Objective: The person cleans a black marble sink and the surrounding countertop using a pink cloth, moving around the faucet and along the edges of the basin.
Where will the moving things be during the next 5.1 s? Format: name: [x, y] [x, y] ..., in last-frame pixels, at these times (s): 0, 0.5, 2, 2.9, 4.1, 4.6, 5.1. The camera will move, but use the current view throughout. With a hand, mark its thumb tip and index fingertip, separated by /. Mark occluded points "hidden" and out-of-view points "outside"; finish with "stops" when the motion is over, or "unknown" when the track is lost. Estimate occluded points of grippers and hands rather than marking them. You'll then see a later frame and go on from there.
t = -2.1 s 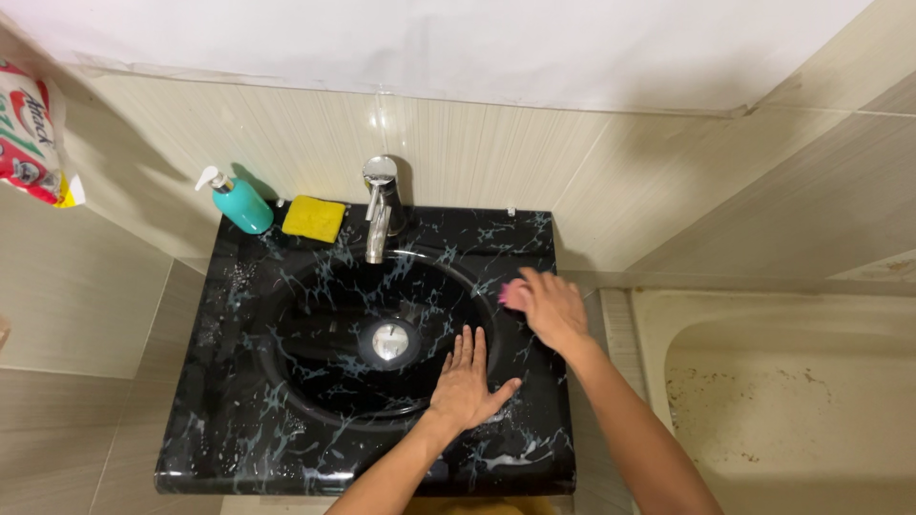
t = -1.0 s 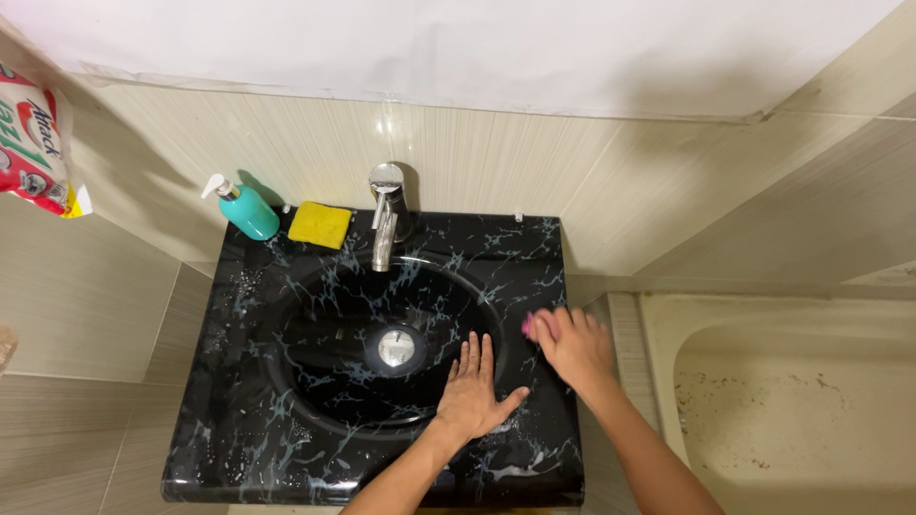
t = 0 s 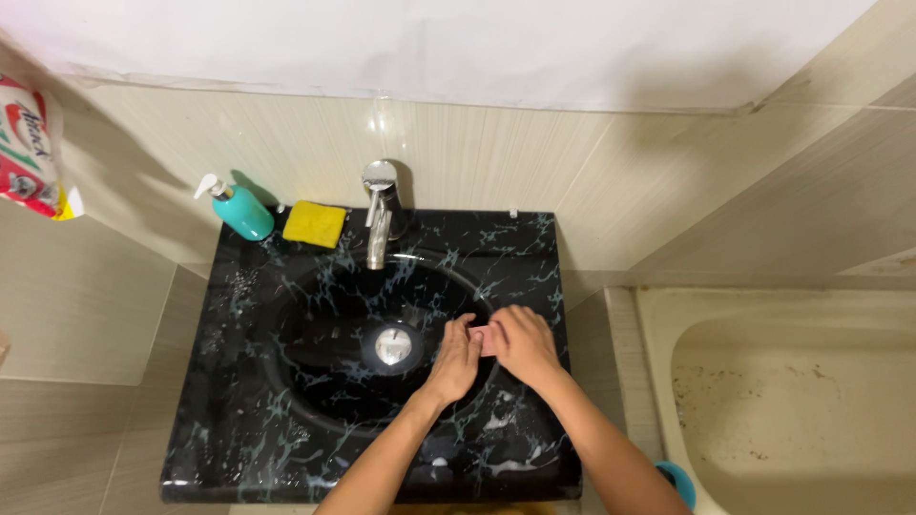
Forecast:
pink scrub brush: [487, 339] [521, 331] [528, 322] [527, 307] [542, 254] [538, 246] [528, 267]
left hand: [477, 334]/[472, 316] [514, 326]/[510, 317] [513, 323]/[513, 305] [517, 311]/[515, 291] [520, 348]/[470, 312] [527, 356]/[474, 312] [528, 356]/[475, 311]
right hand: [492, 325]/[495, 323] [539, 316]/[546, 314] [557, 294]/[556, 301] [557, 277]/[555, 283] [533, 264]/[548, 233] [529, 247]/[536, 228] [527, 275]/[534, 262]

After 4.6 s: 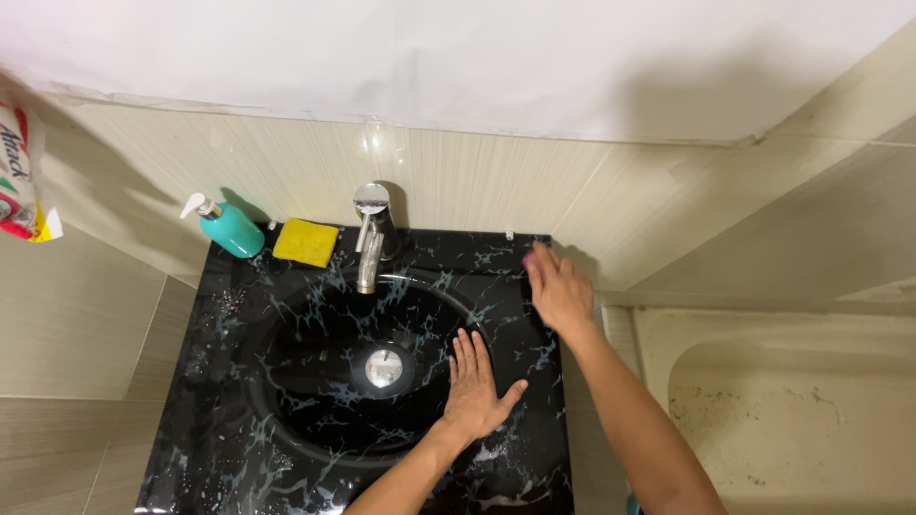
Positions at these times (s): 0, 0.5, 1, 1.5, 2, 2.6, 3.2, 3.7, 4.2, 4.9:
pink scrub brush: [538, 266] [528, 286] [493, 314] [473, 296] [460, 277] [450, 285] [515, 324] [516, 337] [485, 288] [457, 276]
left hand: [524, 380]/[471, 331] [525, 380]/[472, 330] [526, 383]/[473, 332] [525, 381]/[471, 330] [527, 379]/[472, 329] [524, 377]/[473, 331] [515, 352]/[527, 318] [522, 360]/[528, 326] [493, 304]/[491, 282] [465, 292]/[461, 260]
right hand: [529, 267]/[537, 247] [527, 295]/[534, 281] [491, 320]/[498, 302] [474, 303]/[480, 284] [462, 280]/[463, 253] [446, 291]/[447, 265] [558, 315]/[562, 303] [551, 317]/[557, 315] stops

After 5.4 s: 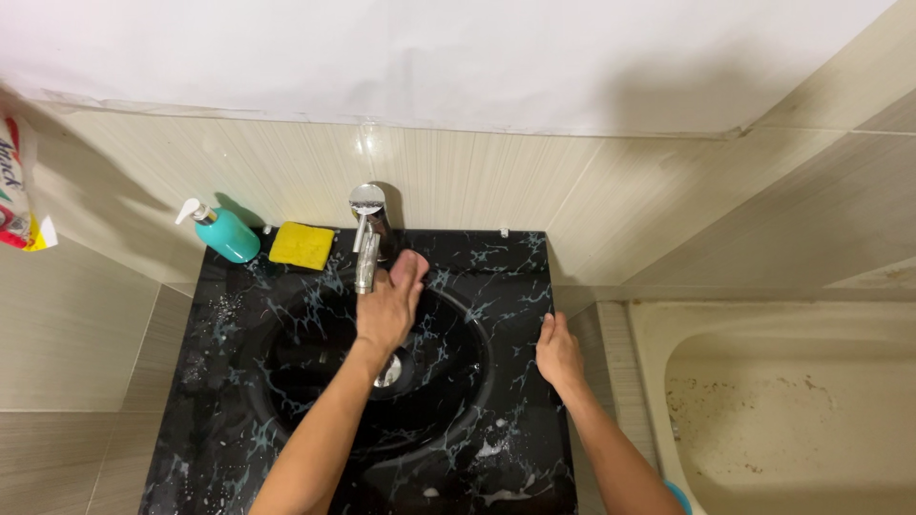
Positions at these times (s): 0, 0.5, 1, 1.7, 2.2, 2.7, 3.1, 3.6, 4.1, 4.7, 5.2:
pink scrub brush: [406, 270] [399, 257] [412, 243] [411, 247] [420, 260] [420, 301] [447, 290] [456, 256] [486, 305] [505, 301] [487, 278]
left hand: [419, 286]/[409, 252] [409, 275]/[403, 242] [419, 267]/[412, 234] [419, 266]/[410, 234] [432, 280]/[419, 248] [431, 320]/[415, 285] [457, 315]/[445, 278] [466, 280]/[459, 245] [489, 325]/[492, 292] [510, 325]/[510, 291] [481, 301]/[491, 273]

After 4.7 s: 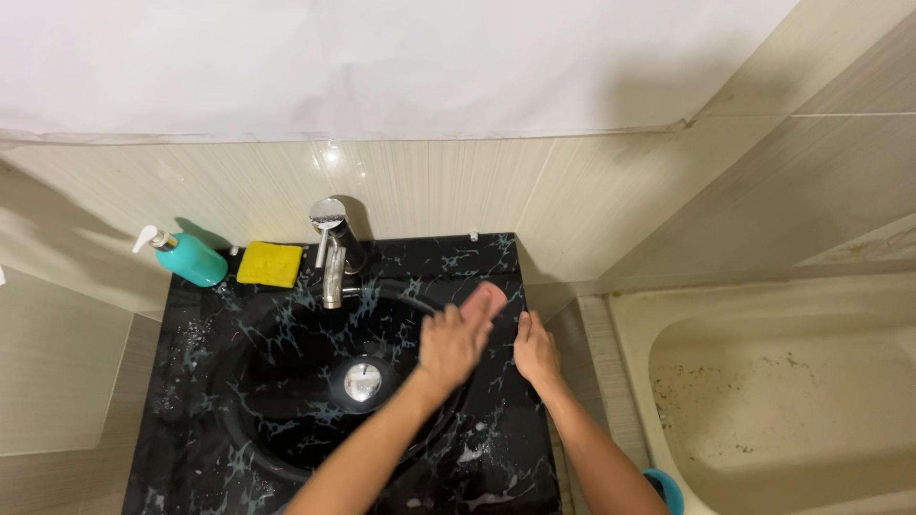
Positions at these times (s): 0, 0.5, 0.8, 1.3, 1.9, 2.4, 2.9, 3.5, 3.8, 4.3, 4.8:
pink scrub brush: [481, 305] [462, 283] [425, 250] [491, 236] [451, 236] [471, 242] [403, 245] [479, 242] [400, 249] [515, 238] [398, 245]
left hand: [488, 329]/[486, 295] [457, 307]/[466, 278] [408, 272]/[432, 252] [475, 259]/[490, 234] [409, 317]/[407, 287] [361, 326]/[359, 288] stops
right hand: [526, 314]/[525, 316] [523, 313]/[524, 315] [523, 313]/[530, 310] [524, 316]/[529, 311] [461, 254]/[447, 234] [480, 257]/[464, 239] [403, 262]/[390, 245] [482, 255]/[469, 242] [399, 265]/[388, 250] [520, 254]/[505, 237] [389, 261]/[379, 237]

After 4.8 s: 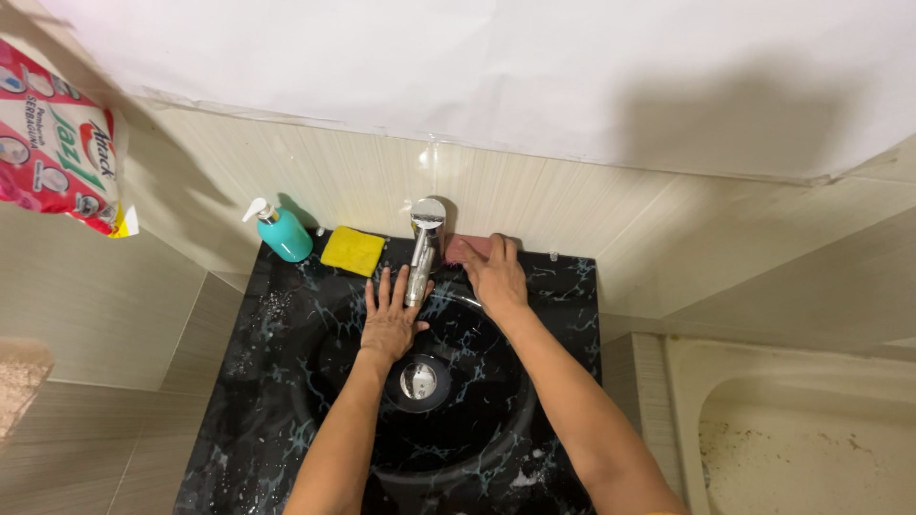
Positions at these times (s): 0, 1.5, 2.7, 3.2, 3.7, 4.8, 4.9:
pink scrub brush: [475, 250] [459, 280] [473, 276] [491, 280] [517, 288] [548, 289] [567, 281]
left hand: [426, 322]/[429, 279] [426, 323]/[417, 275] [443, 323]/[431, 283] [466, 322]/[458, 284] stops
right hand: [464, 265]/[458, 239] [454, 304]/[455, 262] [467, 301]/[468, 257] [486, 305]/[486, 262] [509, 311]/[518, 269] [540, 310]/[554, 270] [555, 301]/[569, 266]

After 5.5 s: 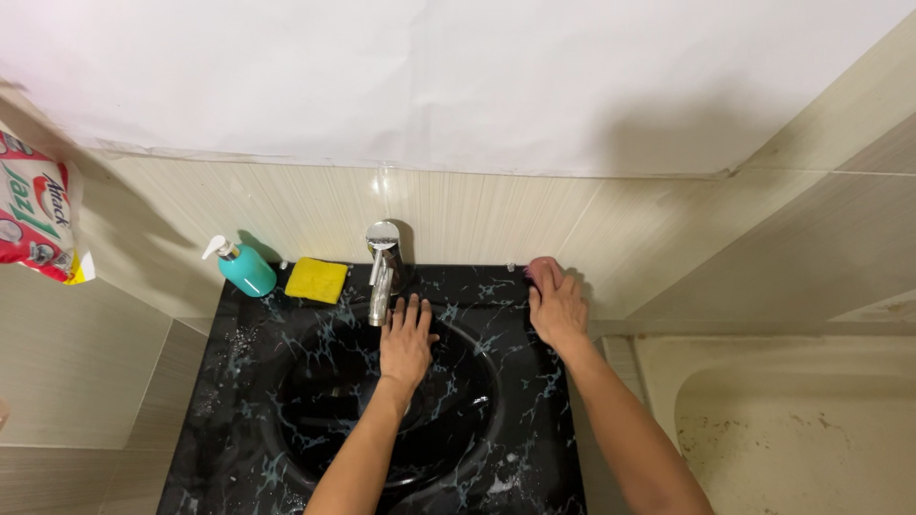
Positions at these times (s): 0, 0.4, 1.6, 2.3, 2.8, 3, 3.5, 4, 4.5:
pink scrub brush: [545, 278] [548, 294] [551, 286] [544, 281] [551, 346] [539, 295] [537, 315] [532, 347] [514, 365]
right hand: [532, 291]/[547, 266] [543, 302]/[557, 292] [549, 294]/[559, 271] [542, 291]/[552, 266] [553, 358]/[552, 328] [536, 312]/[539, 282] [531, 316]/[542, 314] [526, 354]/[539, 346] [509, 361]/[526, 351]

